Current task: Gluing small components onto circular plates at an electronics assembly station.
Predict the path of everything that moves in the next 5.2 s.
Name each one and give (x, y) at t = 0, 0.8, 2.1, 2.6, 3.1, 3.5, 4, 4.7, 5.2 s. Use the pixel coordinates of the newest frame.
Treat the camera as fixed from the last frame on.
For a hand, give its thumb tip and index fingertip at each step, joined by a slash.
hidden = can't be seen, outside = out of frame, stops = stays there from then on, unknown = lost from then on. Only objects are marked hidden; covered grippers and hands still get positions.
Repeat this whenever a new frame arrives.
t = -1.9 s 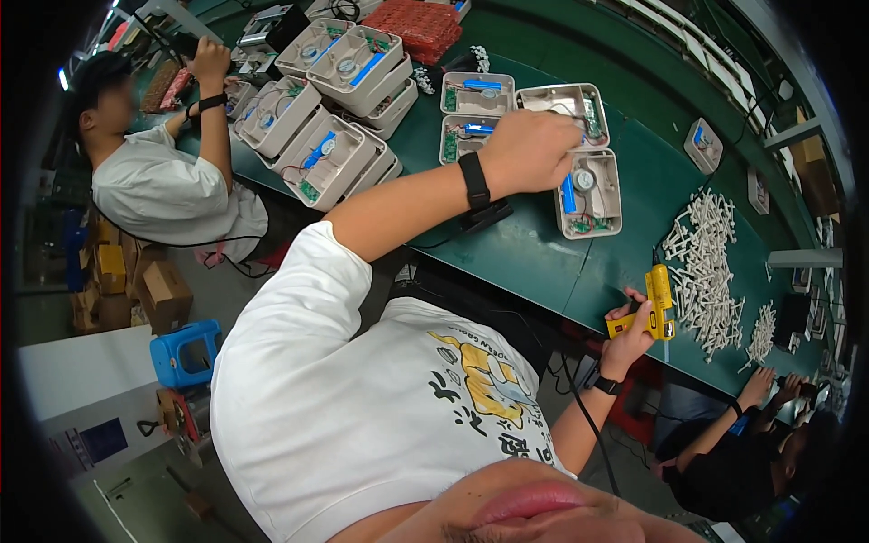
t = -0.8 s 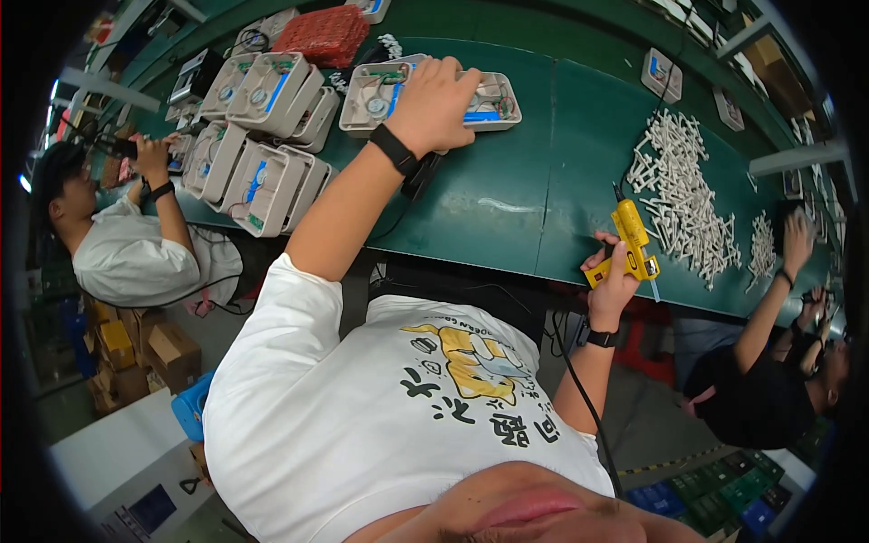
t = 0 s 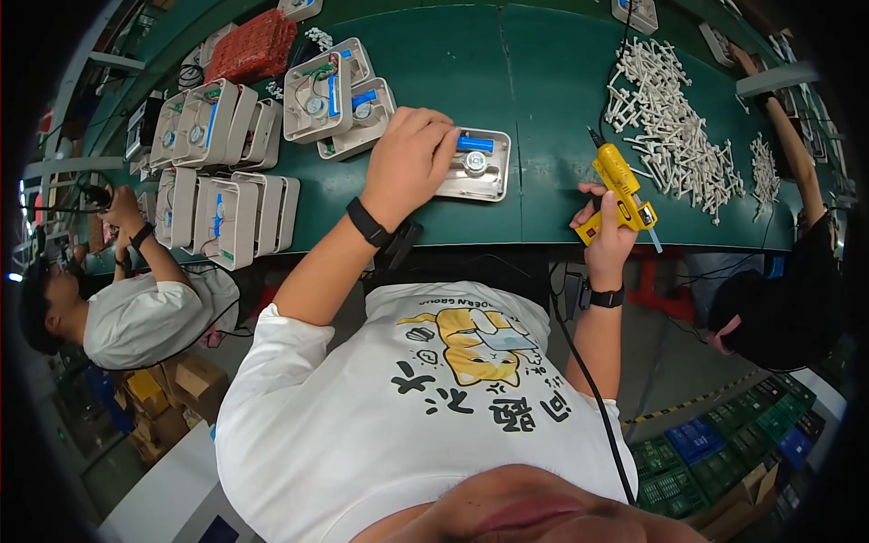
yellow hot glue gun: (619, 187) (577, 214) (563, 200) (569, 200) (561, 193) (564, 203) stops
beige plastic housing with blue battery: (467, 164) (463, 195) stops
left hand: (459, 144)/(453, 129) (458, 166)/(448, 160) (461, 176)/(460, 155) (460, 177)/(457, 162) (460, 167)/(468, 156) (460, 175)/(469, 159) (451, 182)/(467, 161) stops
right hand: (610, 192)/(594, 186) (566, 219)/(554, 212) (541, 212)/(546, 209) (550, 214)/(550, 211) (541, 204)/(545, 199) (545, 214)/(547, 212) (549, 213)/(547, 204) (550, 220)/(548, 226) (546, 216)/(536, 206)

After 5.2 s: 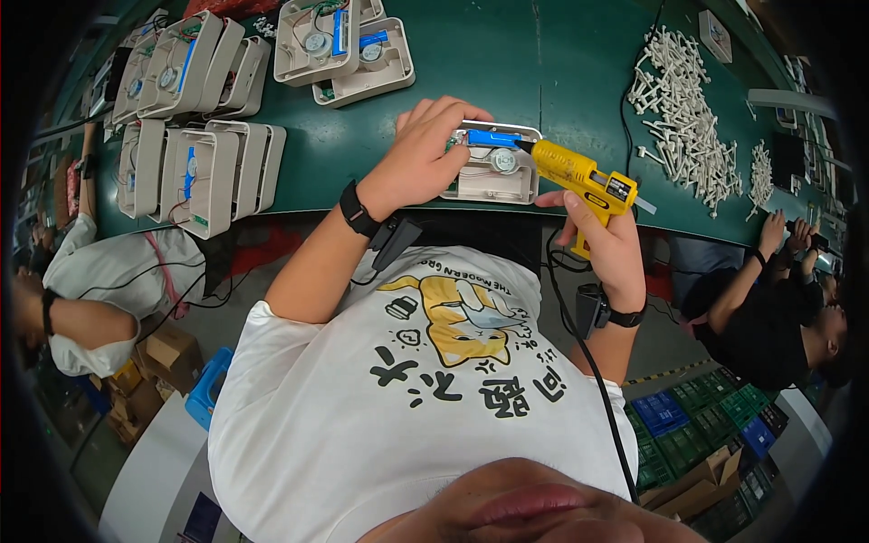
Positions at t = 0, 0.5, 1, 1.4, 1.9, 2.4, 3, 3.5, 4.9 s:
yellow hot glue gun: (584, 179) (542, 162) (556, 159) (613, 164) (643, 172) (638, 170) (649, 171) (649, 173) (586, 162)
beige plastic housing with blue battery: (490, 163) (480, 163) (472, 166) (490, 165) outside stops
beige plastic housing with blue battery: hidden hidden hidden hidden outside outside (514, 162) (500, 163) (500, 163)
left hand: (460, 145)/(482, 122) (458, 151)/(484, 122) (456, 149)/(484, 121) (476, 195)/(465, 112) outside outside (506, 170)/(494, 161) (473, 141)/(453, 141) (474, 134)/(459, 132)
right hand: (569, 191)/(555, 179) (528, 178)/(526, 182) (534, 174)/(530, 172) (598, 172)/(579, 164) (635, 175)/(618, 168) (630, 175)/(613, 168) (639, 173)/(622, 167) (640, 174)/(622, 167) (568, 177)/(560, 174)

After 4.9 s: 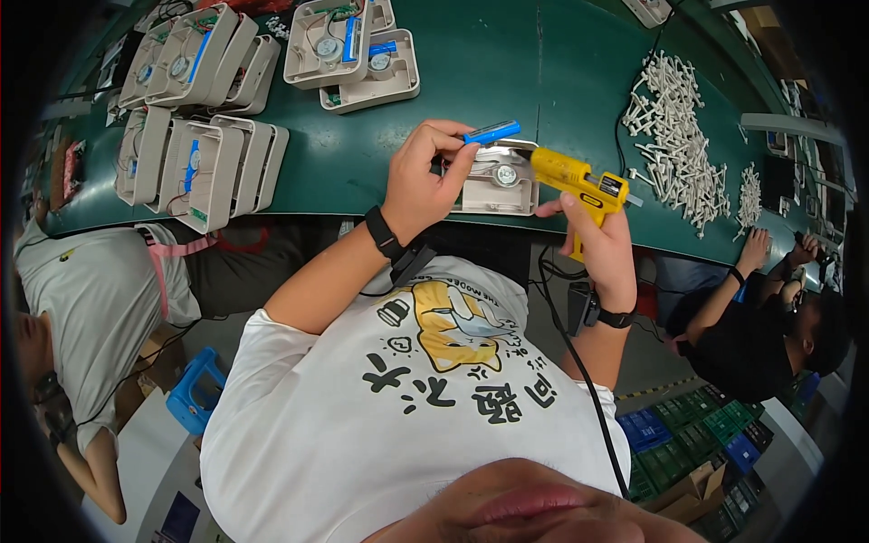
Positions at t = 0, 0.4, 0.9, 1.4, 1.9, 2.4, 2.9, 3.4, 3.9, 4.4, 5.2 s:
yellow hot glue gun: (578, 181) (581, 186) (587, 194) (581, 177) (580, 192) (559, 184) (545, 183) (553, 184) (544, 175) (548, 167) (634, 191)
beige plastic housing with blue battery: (494, 178) (494, 178) (494, 178) (494, 176) (493, 175) (492, 174) (491, 176) (488, 175) (480, 173) (475, 175) (612, 4)
left hand: (472, 149)/(458, 146) (478, 153)/(484, 138) (486, 162)/(485, 149) (479, 148)/(480, 140) (479, 149)/(485, 140) (463, 157)/(485, 135) (457, 164)/(487, 137) (459, 162)/(489, 137) (461, 163)/(491, 138) (458, 165)/(489, 141) (534, 7)/outside
right hand: (560, 194)/(552, 191) (564, 200)/(561, 199) (573, 202)/(564, 198) (567, 192)/(562, 200) (569, 203)/(562, 204) (548, 195)/(541, 197) (530, 200)/(527, 202) (539, 199)/(528, 186) (529, 191)/(527, 193) (531, 184)/(525, 174) (623, 193)/(609, 185)

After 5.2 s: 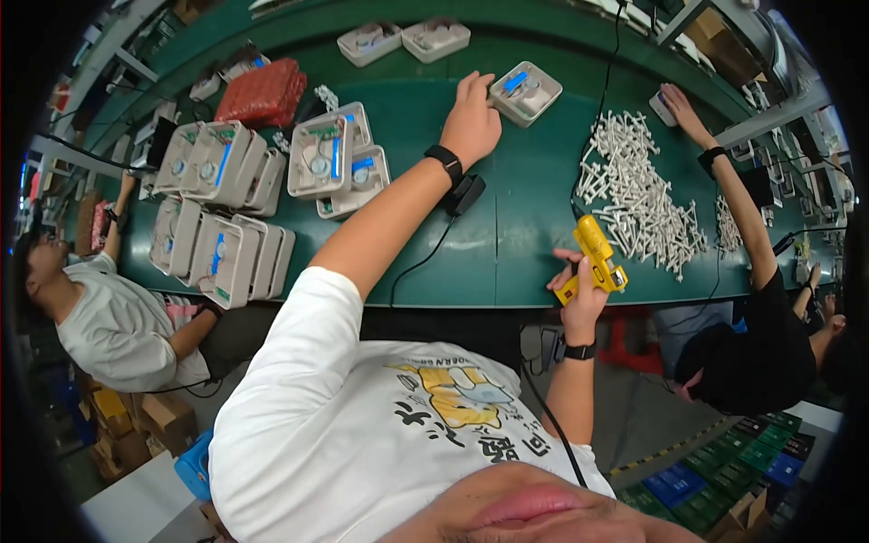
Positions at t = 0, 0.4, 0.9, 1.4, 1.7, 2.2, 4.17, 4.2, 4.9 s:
yellow hot glue gun: (596, 254) (590, 254) (591, 254) (593, 256) (593, 253) (598, 251) (611, 243) (611, 241) (602, 250)
beige plastic housing with blue battery: (525, 92) (579, 61) stops
beige plastic housing without battery: (436, 39) (444, 39) (424, 52) (428, 53) (433, 53) (455, 166) (141, 237) (141, 239) (133, 241)
beige plastic housing with blue battery: (369, 43) (369, 43) (375, 38) (392, 35) (399, 34) (446, 111) (456, 131) (456, 131) (442, 134)
left hand: (487, 105)/(484, 81) (432, 57)/(432, 46) (416, 64)/(401, 49) (399, 50)/(389, 40) (400, 48)/(399, 43) (436, 130)/(438, 122) (141, 253)/(133, 249) (138, 254)/(130, 250) (437, 186)/(433, 160)
right hand: (585, 258)/(572, 255) (579, 257)/(570, 243) (581, 258)/(570, 255) (583, 259)/(571, 256) (583, 257)/(571, 254) (590, 253)/(571, 251) (603, 239)/(584, 236) (604, 241)/(585, 237) (594, 253)/(578, 246)

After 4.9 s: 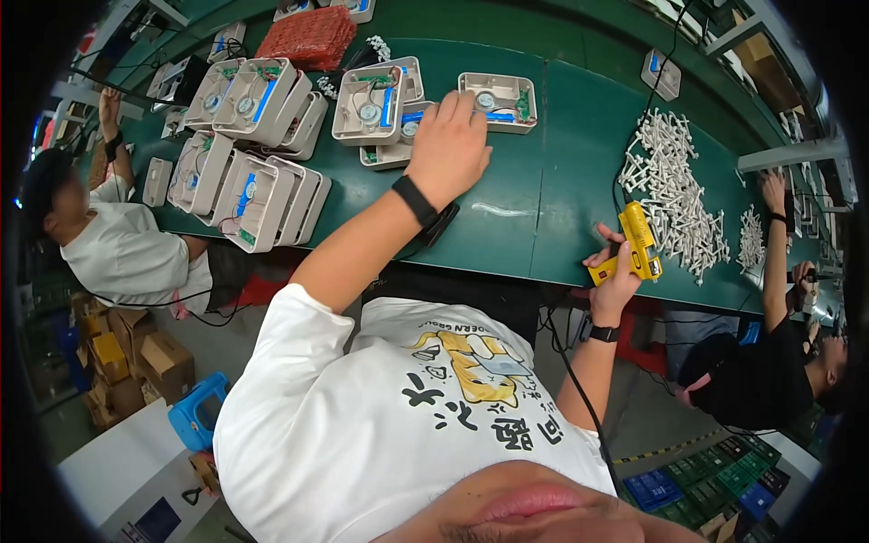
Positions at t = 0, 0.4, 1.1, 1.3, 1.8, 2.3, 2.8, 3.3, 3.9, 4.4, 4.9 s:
yellow hot glue gun: (635, 242) (637, 244) (640, 238) (649, 246) (637, 240) (622, 247) (567, 242) (530, 217) (574, 236) (575, 237) (573, 224)
beige plastic housing with blue battery: (496, 102) (516, 180) (496, 227) stops
left hand: (488, 152)/(488, 125) (518, 195)/(532, 132) (482, 212)/(473, 200) (488, 212)/(478, 207) (495, 218)/(482, 216) (499, 211)/(488, 211) (482, 203)/(470, 199) (480, 202)/(466, 195) (486, 206)/(486, 191) (490, 215)/(491, 200) (487, 201)/(489, 192)
right hand: (628, 243)/(613, 233) (628, 245)/(615, 236) (631, 240)/(611, 230) (639, 247)/(616, 234) (625, 241)/(611, 236) (603, 247)/(592, 247) (559, 250)/(548, 249) (517, 235)/(518, 237) (560, 244)/(556, 243) (562, 247)/(557, 248) (562, 231)/(555, 236)

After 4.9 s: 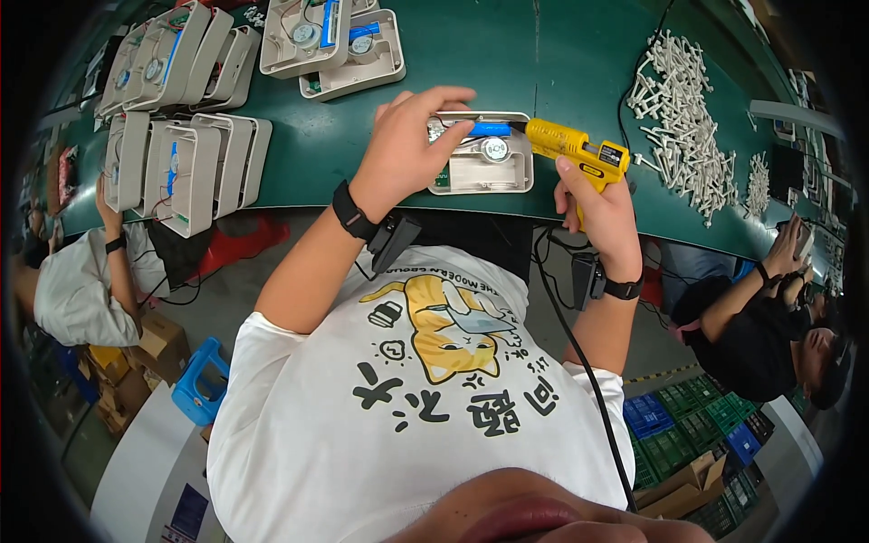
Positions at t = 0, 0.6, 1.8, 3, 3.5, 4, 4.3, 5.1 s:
yellow hot glue gun: (576, 151) (578, 164) (532, 154) (635, 183) (634, 174) (636, 174) (637, 174) (644, 171)
beige plastic housing with blue battery: (481, 153) (480, 151) (479, 151) outside stops
beige plastic housing with blue battery: hidden hidden hidden outside outside outside outside (294, 49)
left hand: (466, 123)/(469, 112) (469, 124)/(474, 115) (459, 169)/(466, 108) outside outside outside outside (312, 6)/outside
right hand: (563, 160)/(553, 164) (563, 174)/(557, 180) (524, 170)/(514, 160) (626, 185)/(611, 179) (628, 177)/(612, 171) unknown

